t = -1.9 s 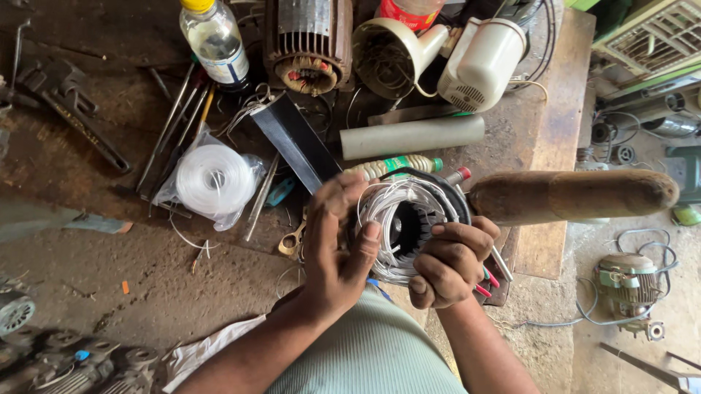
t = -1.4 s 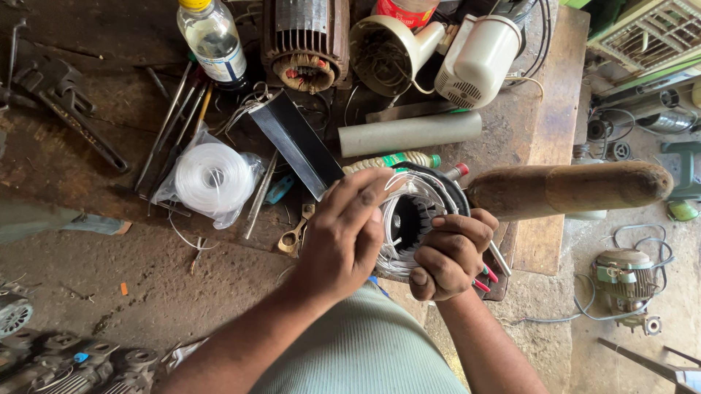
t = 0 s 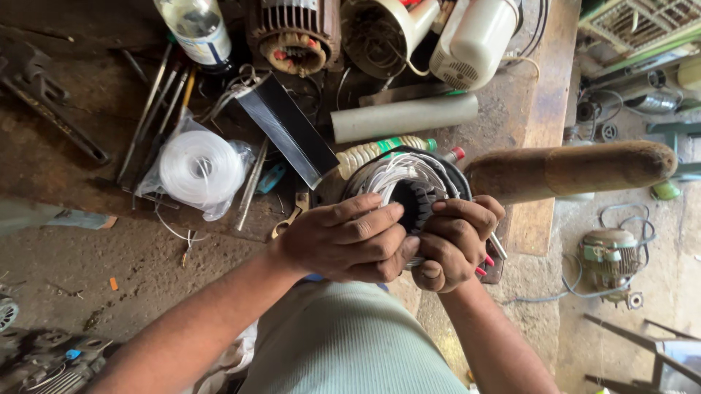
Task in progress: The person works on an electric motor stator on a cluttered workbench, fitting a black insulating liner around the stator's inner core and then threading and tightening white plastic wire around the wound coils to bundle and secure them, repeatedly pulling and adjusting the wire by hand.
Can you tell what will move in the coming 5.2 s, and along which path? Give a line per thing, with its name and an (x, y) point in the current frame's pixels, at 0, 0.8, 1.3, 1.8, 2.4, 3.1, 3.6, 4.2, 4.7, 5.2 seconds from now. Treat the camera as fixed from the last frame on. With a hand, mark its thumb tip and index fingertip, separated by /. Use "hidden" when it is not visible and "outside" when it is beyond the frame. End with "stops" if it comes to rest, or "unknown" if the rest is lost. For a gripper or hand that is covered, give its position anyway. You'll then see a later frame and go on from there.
motor stator with white coils: (405, 202) (364, 191) (371, 193) (408, 204) (408, 198) stops
white plastic binding strip: (173, 231) (173, 231) (173, 231) (173, 231) (173, 231) hidden hidden hidden (336, 246) (380, 257)
left hand: (398, 248)/(402, 245) (361, 264)/(365, 244) (385, 257)/(383, 253) (409, 251)/(402, 262) (332, 256)/(323, 239) (181, 200)/(144, 197) unknown
right hand: (422, 262)/(418, 239) (387, 254)/(399, 239) (379, 256)/(395, 242) (556, 288)/(504, 226) (514, 273)/(508, 240) (399, 294)/(403, 276) (353, 326)/(366, 317) (255, 300)/(261, 279) (288, 298)/(279, 280) (314, 296)/(307, 285)

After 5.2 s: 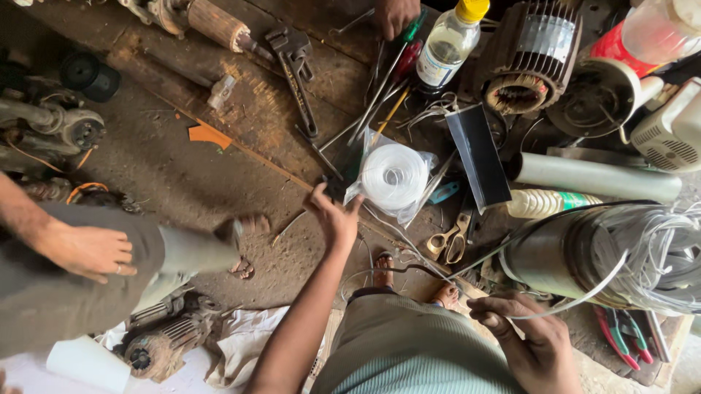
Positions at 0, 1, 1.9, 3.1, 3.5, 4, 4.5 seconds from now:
motor stator with white coils: (608, 257) (608, 257) (608, 257) (639, 259) (623, 253) (658, 261) (658, 261)
white plastic binding strip: (564, 306) hidden (690, 357) (656, 348) (601, 285) (634, 331) (610, 365)
left hand: (370, 183)/(317, 165) (425, 215)/(435, 179) (615, 297)/(670, 289) (633, 292)/(654, 281) (646, 336)/(604, 307) outside (683, 373)/(693, 338)
right hand: (485, 318)/(480, 305) outside outside (674, 253)/(667, 249) (662, 261)/(656, 259) outside/(681, 391) outside

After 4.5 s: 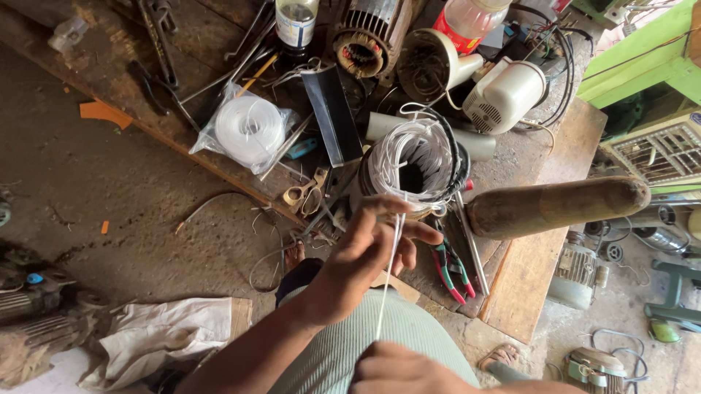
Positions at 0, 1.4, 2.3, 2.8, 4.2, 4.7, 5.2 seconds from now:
motor stator with white coils: (414, 167) (401, 168) (436, 175) (436, 175) (418, 163) (410, 173) (410, 173)
white plastic binding strip: (390, 268) (390, 209) (468, 267) (450, 241) (420, 133) (396, 67) (386, 100)
left hand: (387, 235)/(409, 215) (402, 226)/(378, 220) (425, 207)/(409, 206) (424, 167)/(423, 153) (390, 191)/(395, 188) (360, 236)/(355, 239) (342, 286)/(340, 263)
right hand: (370, 390)/(355, 380) (434, 173)/(413, 172) (396, 282)/(399, 273) (411, 290)/(426, 285) (426, 212)/(425, 192) (344, 323)/(349, 317) (359, 265)/(367, 238)

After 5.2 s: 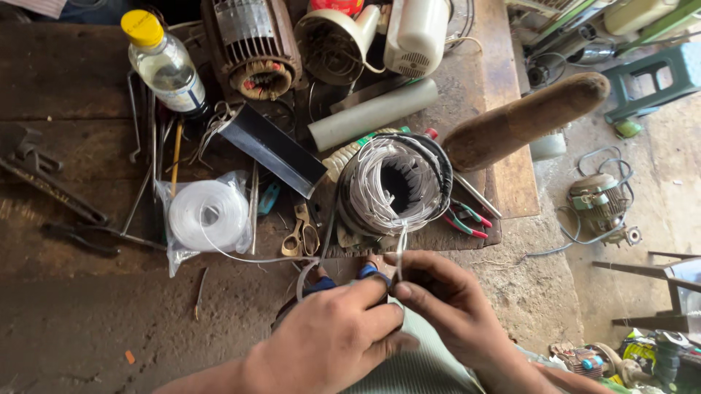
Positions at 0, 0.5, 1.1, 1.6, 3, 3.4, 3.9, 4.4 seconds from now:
brass-handled scissors: (301, 232) (301, 232) hidden hidden (423, 296) (555, 314) (471, 258) (419, 231)
white plastic binding strip: (401, 250) (385, 257) (377, 233) (409, 236) (400, 236) (445, 244) (387, 266) (393, 264)
left hand: (409, 341)/(393, 320) (408, 283)/(410, 267) (329, 233)/(291, 249) (152, 209)/(150, 215) (288, 251)/(284, 235) (421, 245)/(440, 221) (392, 272)/(383, 268) (391, 286)/(384, 284)
right hand: (401, 296)/(390, 265) (438, 262)/(431, 251) (498, 201)/(489, 199) (464, 228)/(465, 232) (438, 312)/(438, 308) (569, 318)/(538, 300) (533, 296)/(490, 293) (493, 254)/(457, 273)

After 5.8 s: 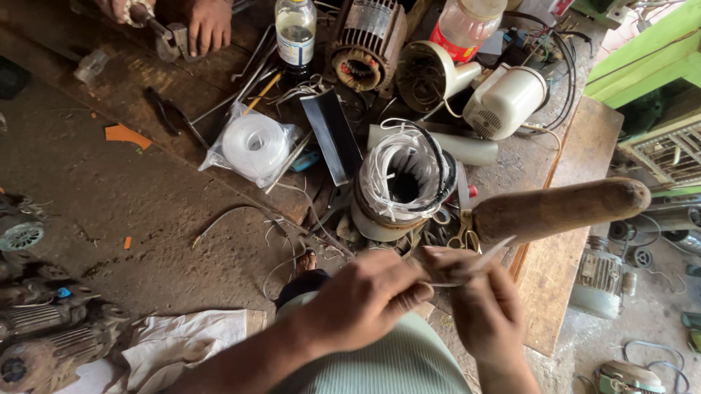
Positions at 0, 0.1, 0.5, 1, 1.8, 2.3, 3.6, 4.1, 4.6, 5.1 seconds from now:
motor stator with white coils: (402, 181) (402, 181) (402, 179) (417, 187) (402, 203) (402, 192) (411, 178) (409, 179) (407, 182) (406, 184)
white plastic binding strip: (471, 268) (482, 279) (434, 273) (313, 188) (332, 237) (488, 209) (431, 216) (420, 207) (421, 212) (424, 213)
left hand: (424, 293)/(417, 282) (400, 254)/(393, 242) (381, 190)/(384, 172) (404, 197)/(389, 138) (384, 155)/(411, 120) (413, 236)/(415, 202) (416, 228)/(400, 205) (402, 225)/(398, 192) (389, 222)/(397, 202) (402, 226)/(402, 206)
right hand: (473, 279)/(457, 269) (500, 283)/(483, 276) (487, 294)/(478, 281) (477, 169)/(440, 164) (476, 236)/(442, 207) (468, 213)/(468, 188) (443, 211)/(427, 187) (434, 221)/(421, 192) (436, 222)/(422, 193) (429, 221)/(423, 196)

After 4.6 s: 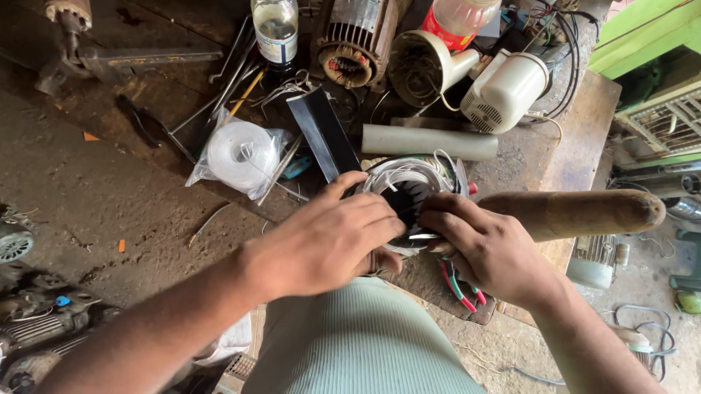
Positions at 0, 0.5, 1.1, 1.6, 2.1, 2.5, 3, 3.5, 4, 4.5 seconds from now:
motor stator with white coils: (407, 202) (407, 204) (403, 206) (405, 204) (399, 208) (393, 206) (387, 207) (386, 207) (384, 207) (395, 208)
white plastic binding strip: (424, 235) (427, 237) (427, 234) (426, 248) (420, 231) (396, 214) (393, 270) (399, 270) (402, 270) (386, 261)
left hand: (391, 252)/(399, 229) (405, 253)/(404, 231) (398, 241)/(401, 225) (403, 246)/(397, 230) (365, 253)/(352, 209) (349, 250)/(354, 245) (385, 272)/(364, 249) (391, 260)/(364, 246) (379, 256)/(365, 250) (357, 314)/(357, 293)
right hand: (440, 246)/(425, 216) (433, 247)/(426, 220) (415, 262)/(428, 217) (416, 267)/(439, 211) (460, 239)/(452, 219) (428, 205)/(399, 191) (413, 210)/(407, 214) (415, 212)/(401, 210) (411, 213)/(406, 216) (411, 298)/(388, 277)

